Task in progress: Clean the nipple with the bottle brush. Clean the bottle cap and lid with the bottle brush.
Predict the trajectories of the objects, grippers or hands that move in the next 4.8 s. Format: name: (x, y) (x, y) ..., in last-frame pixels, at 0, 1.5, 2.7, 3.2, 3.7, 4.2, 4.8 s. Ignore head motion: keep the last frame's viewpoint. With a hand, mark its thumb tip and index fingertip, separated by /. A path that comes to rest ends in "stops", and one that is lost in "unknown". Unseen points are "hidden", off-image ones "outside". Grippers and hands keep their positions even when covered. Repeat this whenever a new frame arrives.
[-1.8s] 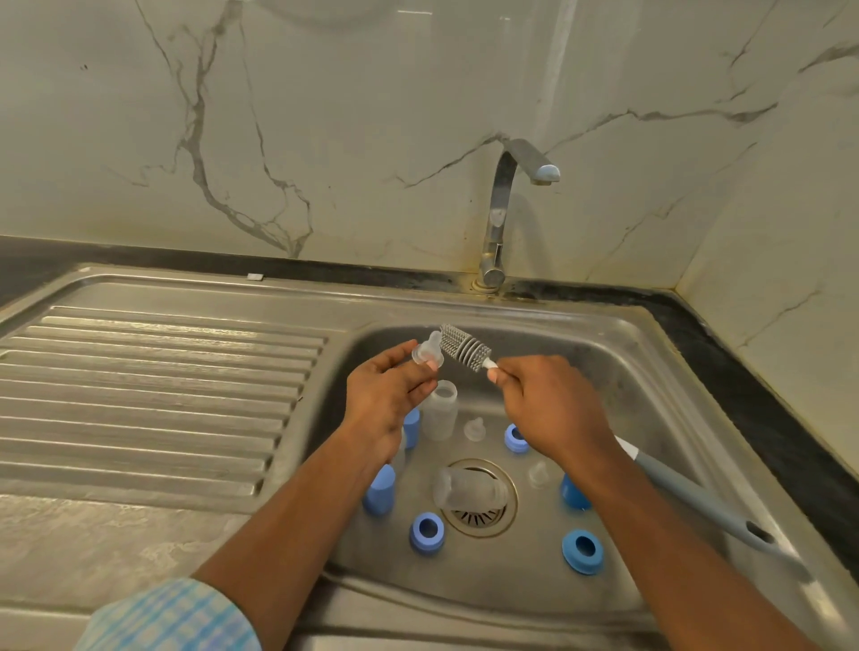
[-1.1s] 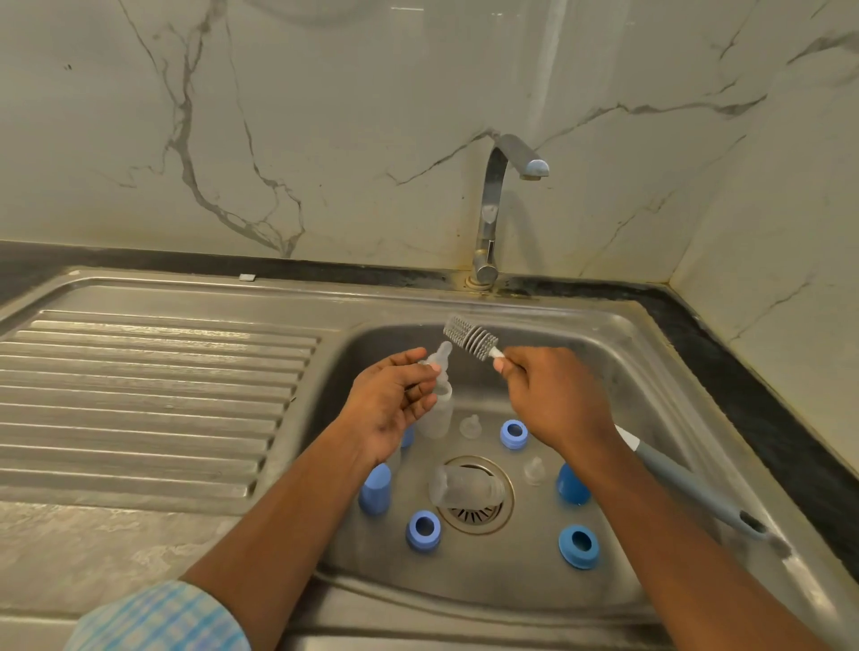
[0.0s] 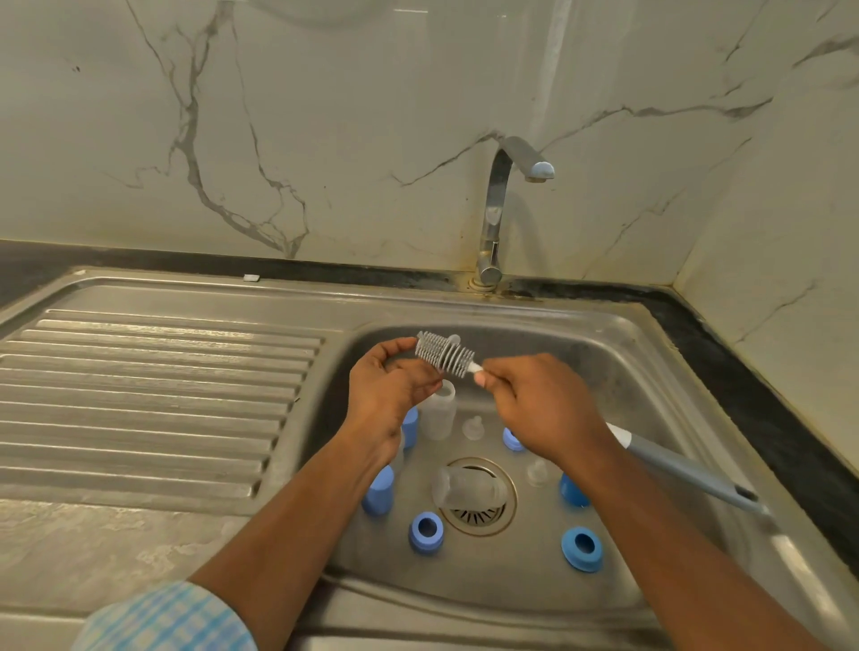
grey and white bottle brush: (621, 436) (675, 451) (685, 461) (674, 458) (668, 457) (670, 446) (648, 402)
clear bottle nipple: (452, 344) (459, 382) (486, 561) stops
periwinkle bottle screw ring: (427, 532) (427, 532) (427, 532) (427, 532) (427, 555) (435, 386) (447, 362)
left hand: (442, 368)/(420, 343) (468, 382)/(465, 369) (469, 524)/(477, 500) (446, 539)/(424, 515) (447, 546)/(427, 528) (433, 389)/(437, 390) (438, 343)/(458, 360)
right hand: (482, 365)/(500, 394) (531, 376)/(545, 404) (543, 386)/(568, 407) (534, 388)/(548, 409) (529, 389)/(543, 408) (521, 366)/(523, 361) (507, 369)/(509, 365)

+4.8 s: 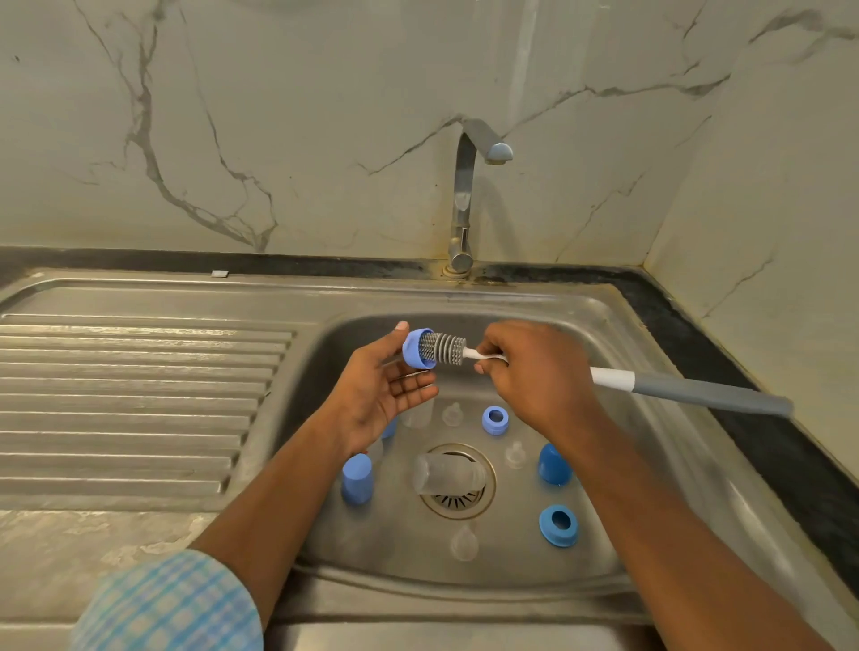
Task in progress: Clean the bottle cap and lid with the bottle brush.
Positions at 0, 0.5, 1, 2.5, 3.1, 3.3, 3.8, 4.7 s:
grey and white bottle brush: (612, 378) (616, 397) (638, 409) (625, 398) (619, 406) (623, 413) (656, 436) (632, 468)
periwinkle bottle screw ring: (417, 349) (420, 349) (399, 330) (412, 341) (424, 346) (412, 343) (414, 340) (426, 336)
left hand: (407, 330)/(429, 346) (412, 352)/(421, 327) (385, 325)/(405, 330) (408, 344)/(418, 327) (419, 356)/(425, 331) (406, 345)/(414, 330) (402, 338)/(412, 327) (415, 338)/(417, 323)
right hand: (476, 353)/(479, 349) (471, 362)/(474, 368) (491, 355)/(499, 366) (472, 363)/(477, 367) (477, 363)/(482, 369) (467, 373)/(476, 379) (473, 372)/(482, 381) (474, 338)/(480, 360)

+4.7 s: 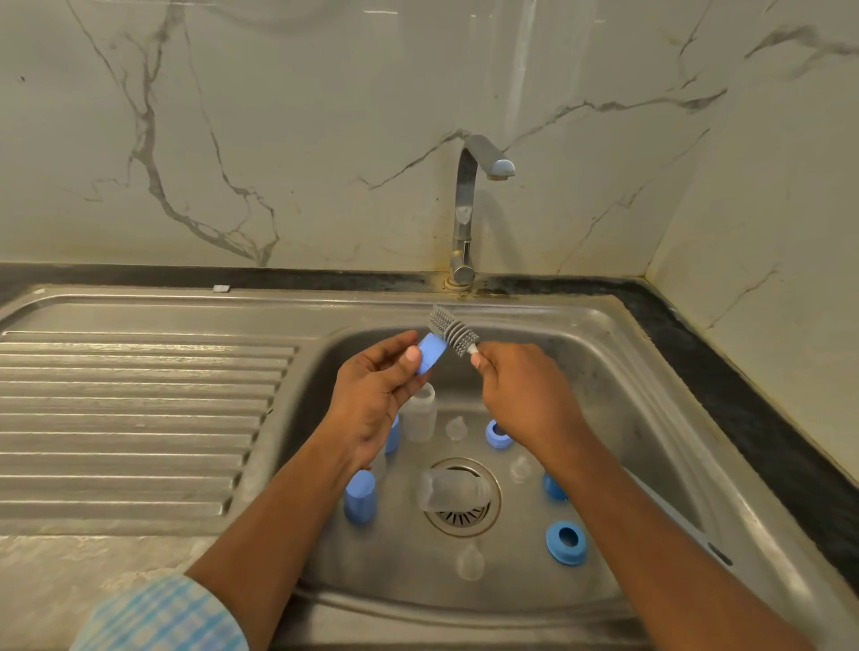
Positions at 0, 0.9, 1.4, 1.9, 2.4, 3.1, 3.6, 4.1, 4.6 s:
grey and white bottle brush: (642, 486) (617, 447) (609, 453) (614, 439) (613, 443) (614, 446) (621, 451) (621, 456) (613, 449)
periwinkle bottle screw ring: (429, 352) (415, 354) (422, 353) (431, 358) (409, 349) (421, 352) (413, 350) stops
left hand: (419, 354)/(420, 338) (404, 353)/(392, 345) (410, 356)/(398, 350) (414, 359)/(401, 350) (396, 349)/(385, 341) (420, 364)/(396, 336) (407, 359)/(385, 334) (407, 363)/(383, 329) (405, 354)/(408, 340)
right hand: (479, 353)/(485, 375) (466, 360)/(476, 392) (474, 356)/(485, 383) (481, 355)/(488, 382) (471, 361)/(485, 391) (476, 361)/(494, 391) (474, 362)/(491, 392) (478, 357)/(490, 386) (468, 361)/(480, 387)

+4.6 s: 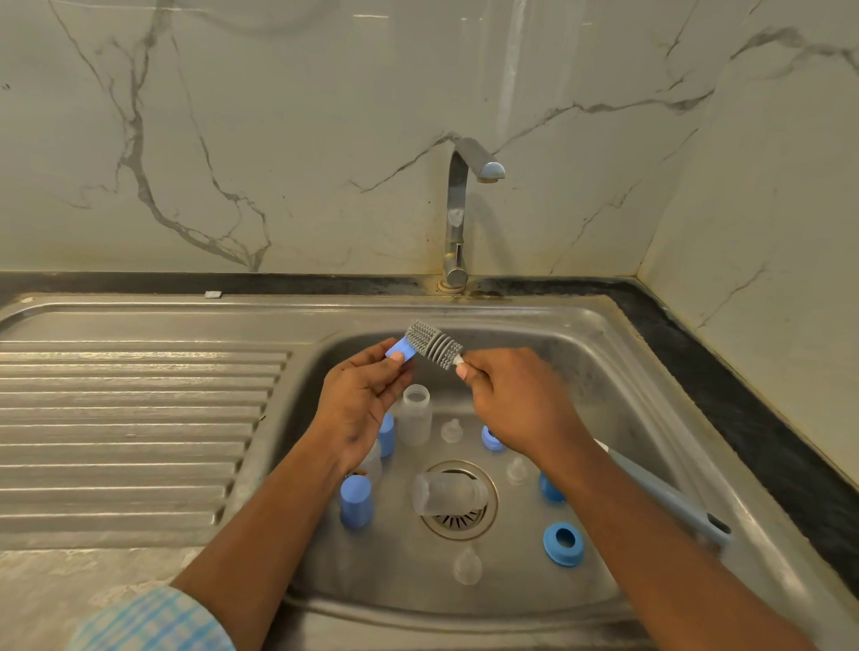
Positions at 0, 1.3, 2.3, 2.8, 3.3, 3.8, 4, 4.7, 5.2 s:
grey and white bottle brush: (607, 450) (626, 462) (600, 440) (613, 455) (611, 447) (617, 453) (611, 453) (628, 449) (633, 451)
periwinkle bottle screw ring: (400, 350) (411, 342) (393, 344) (410, 354) (417, 357) (422, 357) (391, 343) (425, 355) (440, 435)
left hand: (398, 358)/(401, 344) (391, 348)/(392, 341) (411, 361)/(405, 339) (413, 359)/(425, 344) (413, 363)/(428, 349) (415, 362)/(432, 349) (391, 344)/(409, 338) (420, 363)/(430, 351) (409, 409)/(418, 400)
right hand: (461, 363)/(473, 390) (475, 356)/(482, 384) (456, 363)/(456, 384) (459, 357)/(462, 382) (465, 355)/(472, 384) (467, 355)/(480, 387) (453, 363)/(462, 394) (486, 362)/(496, 388) (492, 372)/(507, 399)

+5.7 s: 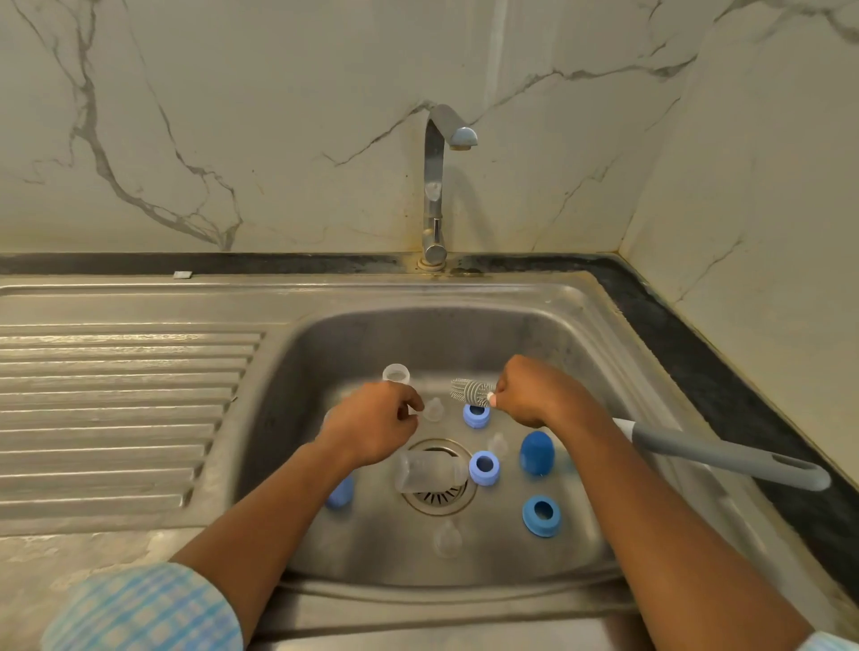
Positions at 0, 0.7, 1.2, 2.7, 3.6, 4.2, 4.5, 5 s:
grey and white bottle brush: (624, 430) (634, 436) (621, 421) (619, 415) (607, 399) (616, 402) (440, 383) (590, 415)
periwinkle bottle screw ring: (476, 415) (494, 417) (478, 361) (391, 358) (385, 348) (382, 345) (373, 340) (381, 351)
left hand: (413, 413)/(423, 403) (482, 414)/(488, 402) (463, 368)/(454, 370) (399, 373)/(407, 335) (392, 378)/(398, 333) (390, 371)/(400, 333) (383, 370)/(383, 327) (403, 374)/(400, 333)
right hand: (500, 397)/(517, 408) (525, 366)/(528, 358) (505, 345)/(502, 354) (457, 372)/(456, 388) (453, 367)/(453, 373) (457, 369)/(451, 376) (445, 387)/(450, 398) (443, 358)/(446, 371)

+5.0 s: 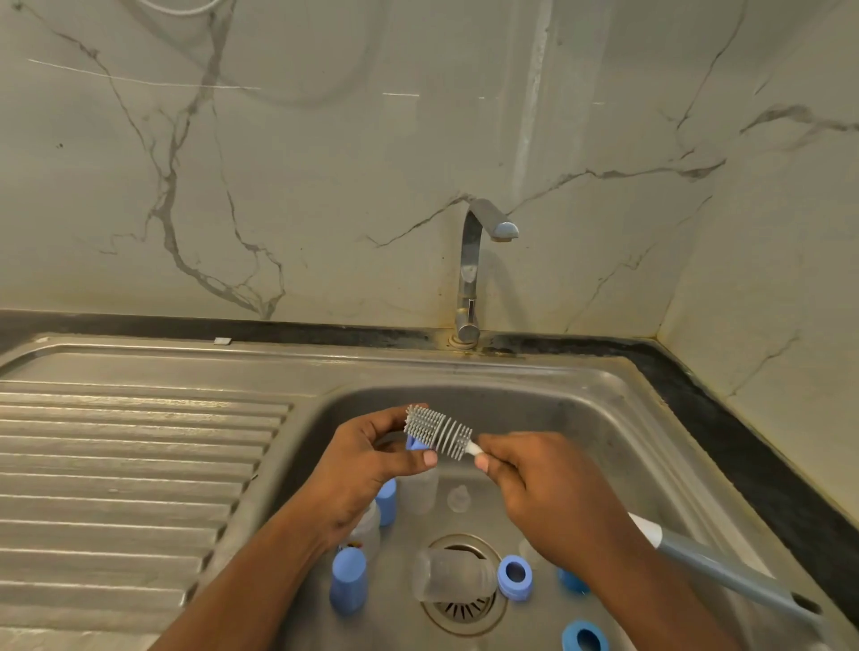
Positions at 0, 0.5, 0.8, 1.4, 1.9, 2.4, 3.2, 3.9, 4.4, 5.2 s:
grey and white bottle brush: (648, 532) (646, 522) (662, 530) (650, 527) (674, 536) (669, 541) (673, 548) (681, 555) (658, 553) (660, 526)
periwinkle bottle screw ring: (416, 443) (422, 437) (426, 439) (418, 436) (437, 431) (416, 424) (430, 419) (436, 409) (421, 418) (424, 444)
left hand: (433, 462)/(431, 416) (428, 456)/(432, 419) (430, 457)/(432, 416) (429, 457)/(427, 409) (436, 462)/(440, 412) (426, 442)/(417, 390) (422, 443)/(409, 384) (421, 434)/(412, 389) (423, 435)/(395, 388) (444, 464)/(396, 370)
right hand: (479, 449)/(480, 463) (478, 440)/(483, 462) (483, 446)/(483, 462) (482, 439)/(486, 462) (504, 431)/(504, 451) (486, 437)/(476, 441) (497, 427)/(499, 456) (504, 421)/(499, 445) (484, 427)/(477, 444) (483, 448)/(491, 480)

